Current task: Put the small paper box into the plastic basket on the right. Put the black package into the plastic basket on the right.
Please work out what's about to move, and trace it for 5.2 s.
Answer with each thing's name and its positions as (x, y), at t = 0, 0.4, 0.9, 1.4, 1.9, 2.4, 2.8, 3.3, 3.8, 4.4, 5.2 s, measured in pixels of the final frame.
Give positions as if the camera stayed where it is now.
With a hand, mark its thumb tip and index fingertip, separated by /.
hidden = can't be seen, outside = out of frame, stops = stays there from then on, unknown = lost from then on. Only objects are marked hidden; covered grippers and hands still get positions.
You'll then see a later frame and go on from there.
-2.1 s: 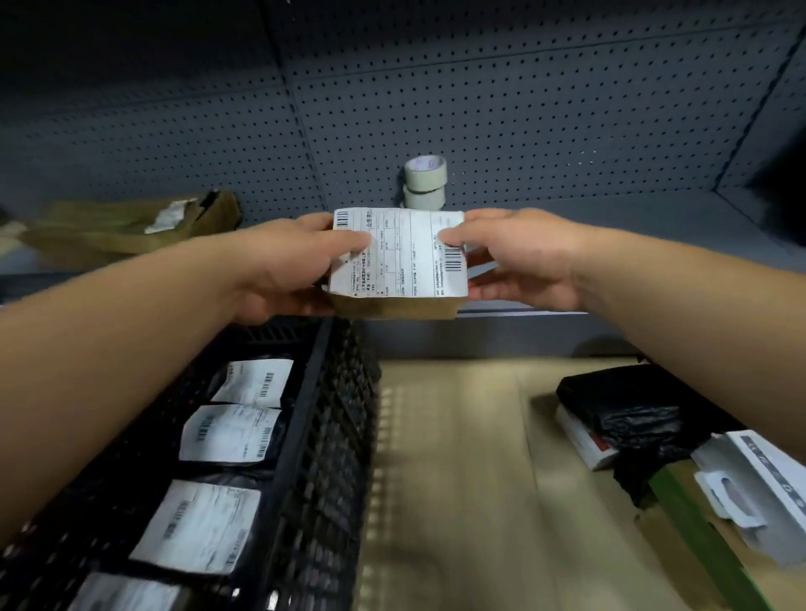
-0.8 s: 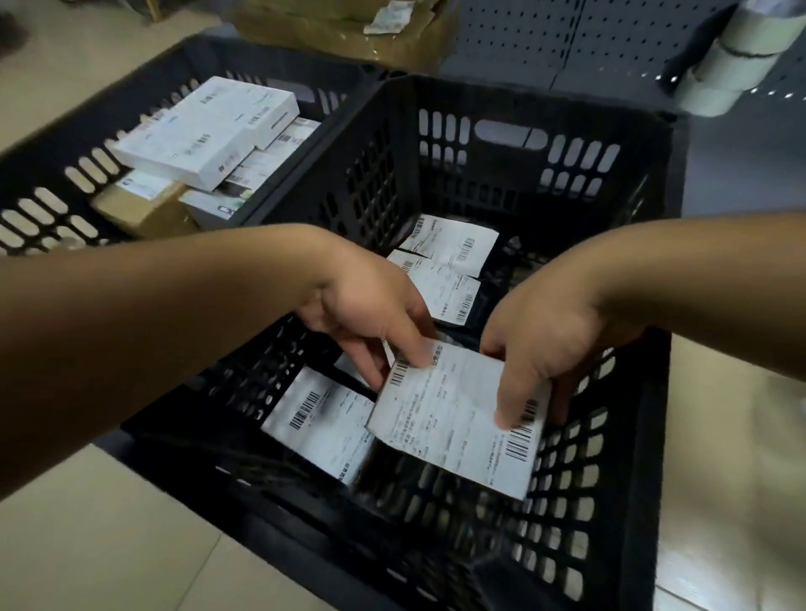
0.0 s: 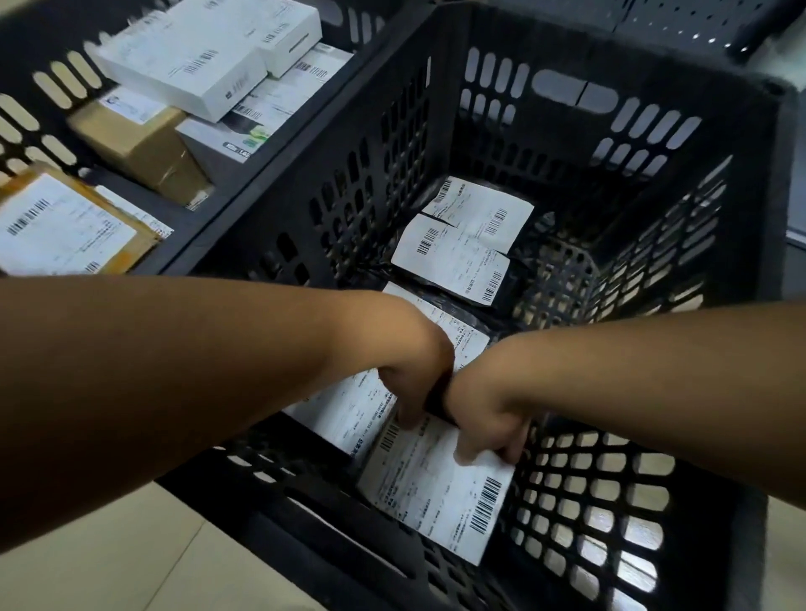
small brown paper box with white label: (437, 485) (435, 484) (427, 444) stops
left hand: (427, 424)/(420, 393) (491, 423)/(515, 415) (381, 401)/(368, 379) (439, 330)/(415, 320) outside outside outside outside outside outside outside
right hand: (453, 450)/(484, 438) (484, 461)/(493, 460) (476, 394)/(519, 387) outside/(774, 151) outside outside outside outside outside outside outside

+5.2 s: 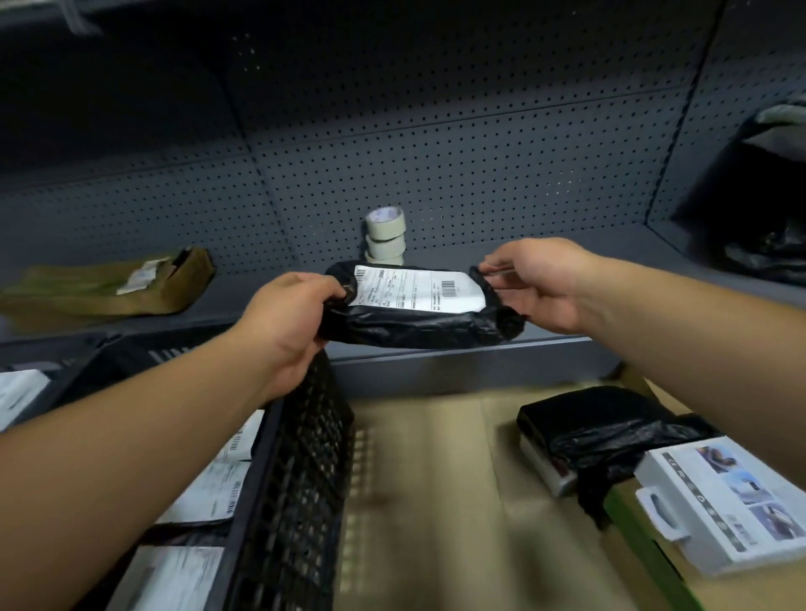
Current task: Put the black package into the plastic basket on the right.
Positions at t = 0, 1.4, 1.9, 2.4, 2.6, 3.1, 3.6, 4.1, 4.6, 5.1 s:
black plastic package with white label: (418, 306) (218, 411) (217, 428) (221, 436) (218, 438) (206, 434) stops
left hand: (342, 292)/(342, 284) (145, 423)/(138, 386) (174, 450)/(176, 416) (164, 467)/(178, 432) (159, 468)/(178, 439) (167, 459)/(179, 428) (182, 378)/(181, 350) (324, 335)/(327, 302) (494, 383)/(484, 366) (545, 403)/(552, 421)
right hand: (488, 267)/(484, 268) (219, 401)/(223, 392) (224, 425)/(214, 432) (229, 442)/(249, 428) (232, 448)/(251, 432) (206, 412)/(212, 396) (239, 330)/(230, 295) (474, 322)/(475, 291) (606, 332)/(621, 349) (621, 360)/(642, 382)

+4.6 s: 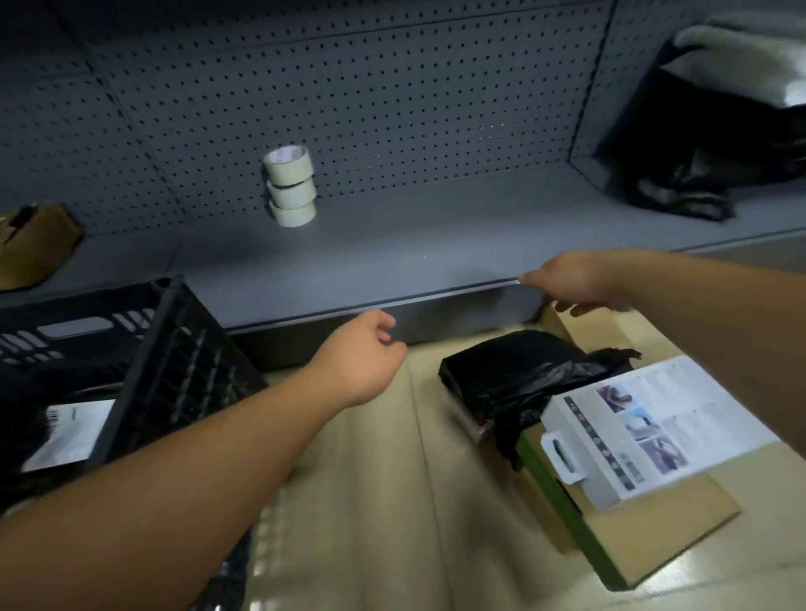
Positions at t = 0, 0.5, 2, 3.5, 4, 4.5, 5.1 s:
flat black plastic package with white label: (506, 368) (506, 368) (333, 260) (49, 507) (64, 512) (50, 510) (33, 514)
left hand: (402, 341)/(394, 322) (461, 355)/(467, 374) (207, 241)/(221, 251) outside outside outside/(2, 499) (13, 469)/(12, 436)
right hand: (520, 275)/(536, 292) (536, 304)/(557, 325) (410, 189)/(392, 226) (16, 512)/(30, 497) (28, 533)/(34, 514) (21, 529)/(56, 498) outside

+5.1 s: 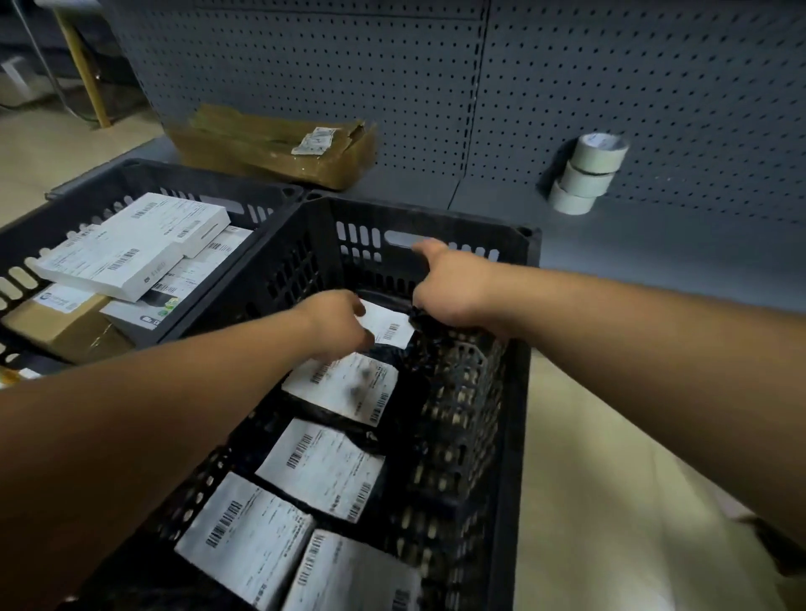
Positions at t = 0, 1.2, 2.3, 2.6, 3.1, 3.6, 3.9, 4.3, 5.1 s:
long black plastic package with white label: outside outside outside outside outside (789, 328) (696, 276) (678, 180) (383, 259)
left hand: (374, 340)/(363, 312) (800, 392)/(765, 376) outside outside outside/(797, 376) (759, 265)/(712, 261) (629, 225)/(632, 230) (546, 137)/(567, 147) (311, 253)/(321, 252)
right hand: (426, 291)/(419, 237) outside outside outside outside outside (785, 273)/(772, 261) outside/(796, 147) (494, 223)/(492, 238)

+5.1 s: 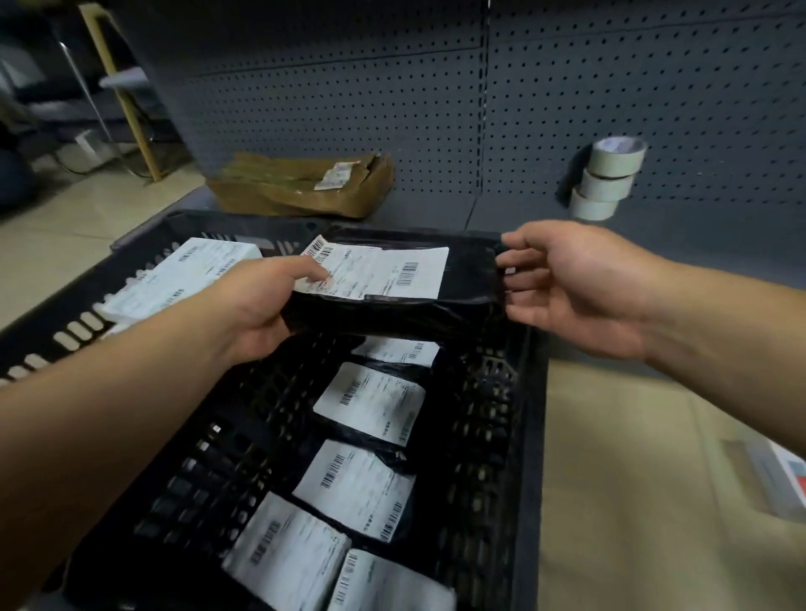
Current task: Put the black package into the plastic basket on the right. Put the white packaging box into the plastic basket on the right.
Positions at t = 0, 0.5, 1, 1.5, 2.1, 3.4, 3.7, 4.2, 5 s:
long black plastic package with white label: (393, 283) (346, 411) (331, 480) (336, 472) stops
left hand: (327, 283)/(337, 281) (297, 387)/(294, 378) (293, 473)/(305, 432) (302, 465)/(318, 394) (322, 452)/(318, 424) (729, 306)/(701, 291) outside outside outside
right hand: (495, 241)/(494, 256) (398, 399)/(409, 400) (370, 477)/(375, 475) (377, 474)/(365, 472) (370, 431)/(385, 425) outside outside outside outside

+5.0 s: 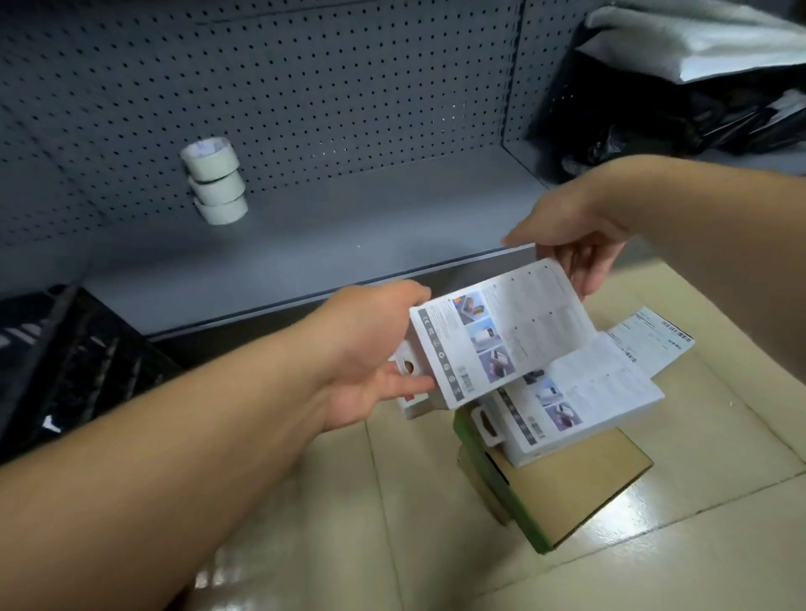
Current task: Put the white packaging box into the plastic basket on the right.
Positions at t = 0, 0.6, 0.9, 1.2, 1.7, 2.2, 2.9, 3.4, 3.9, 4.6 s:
white packaging box with hang tab: (500, 330) (333, 265) (230, 253) (85, 251) outside outside outside outside outside outside
left hand: (423, 297)/(441, 313) (219, 243)/(222, 270) (91, 255)/(69, 232) outside outside outside outside outside outside (71, 299)/(82, 273)
right hand: (505, 239)/(551, 286) (369, 189)/(374, 213) (286, 188)/(278, 193) (155, 228)/(156, 224) outside outside outside outside outside (166, 241)/(199, 258)

